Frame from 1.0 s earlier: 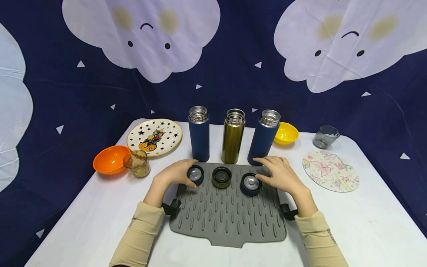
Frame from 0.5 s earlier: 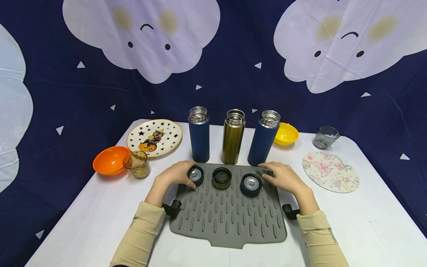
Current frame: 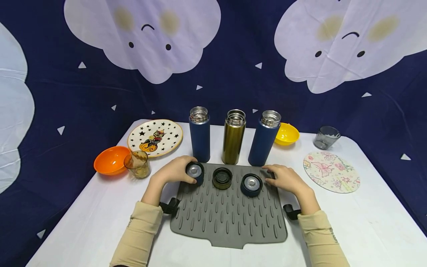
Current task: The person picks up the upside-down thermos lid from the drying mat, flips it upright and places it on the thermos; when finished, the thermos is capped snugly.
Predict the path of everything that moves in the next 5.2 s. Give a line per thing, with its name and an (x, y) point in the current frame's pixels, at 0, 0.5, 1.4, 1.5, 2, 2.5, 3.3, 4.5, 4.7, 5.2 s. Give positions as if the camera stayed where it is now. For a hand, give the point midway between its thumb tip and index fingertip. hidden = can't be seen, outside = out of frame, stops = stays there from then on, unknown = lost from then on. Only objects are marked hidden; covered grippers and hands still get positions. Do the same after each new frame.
navy thermos lid with dark top: (195, 172) (196, 156) (204, 146) (204, 146) (204, 150) (202, 150) (192, 104) (198, 111) stops
left hand: (197, 173) (197, 155) (205, 147) (205, 146) (200, 141) (204, 150) (194, 103) (200, 108) (199, 109) (196, 107)
right hand: (265, 174) (253, 164) (214, 148) (214, 148) (212, 152) (211, 154) (206, 128) (201, 124) stops

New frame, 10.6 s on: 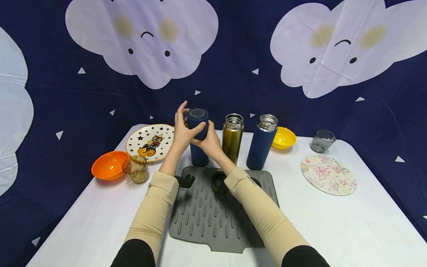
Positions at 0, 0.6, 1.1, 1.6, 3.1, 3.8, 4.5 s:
gold thermos lid: (218, 181) (218, 181) (218, 181) (218, 181) (218, 181) (221, 181) (223, 168)
left hand: (195, 111) (195, 111) (193, 112) (193, 114) (220, 172) (221, 180) (224, 168)
right hand: (199, 128) (200, 128) (198, 128) (198, 128) (265, 175) (264, 181) (264, 182)

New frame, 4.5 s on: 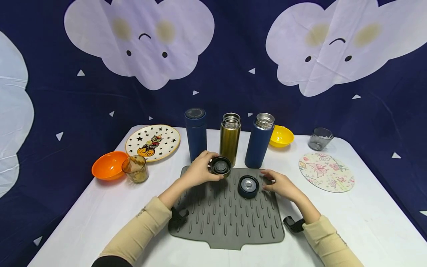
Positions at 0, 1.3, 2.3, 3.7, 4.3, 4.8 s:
gold thermos lid: (221, 167) (226, 154) (226, 154) (231, 117) stops
left hand: (222, 167) (226, 151) (228, 154) (231, 115) stops
right hand: (262, 180) (235, 155) (234, 159) (231, 129) stops

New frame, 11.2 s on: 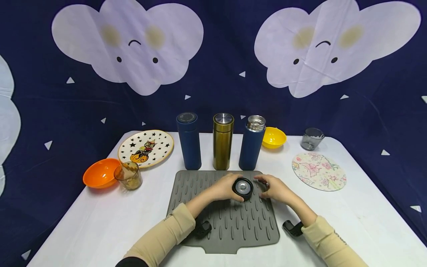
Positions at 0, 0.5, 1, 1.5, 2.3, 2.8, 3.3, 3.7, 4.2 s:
blue thermos lid with silver top: (243, 188) (243, 187) (241, 167) (238, 159) (239, 155) (239, 156) (251, 139) (259, 116) (257, 117)
left hand: (244, 188) (243, 186) (241, 168) (238, 159) (235, 152) (240, 154) (254, 137) (261, 114) (259, 113)
right hand: (257, 187) (257, 187) (256, 185) (252, 157) (248, 156) (249, 162) (264, 144) (263, 132) (256, 132)

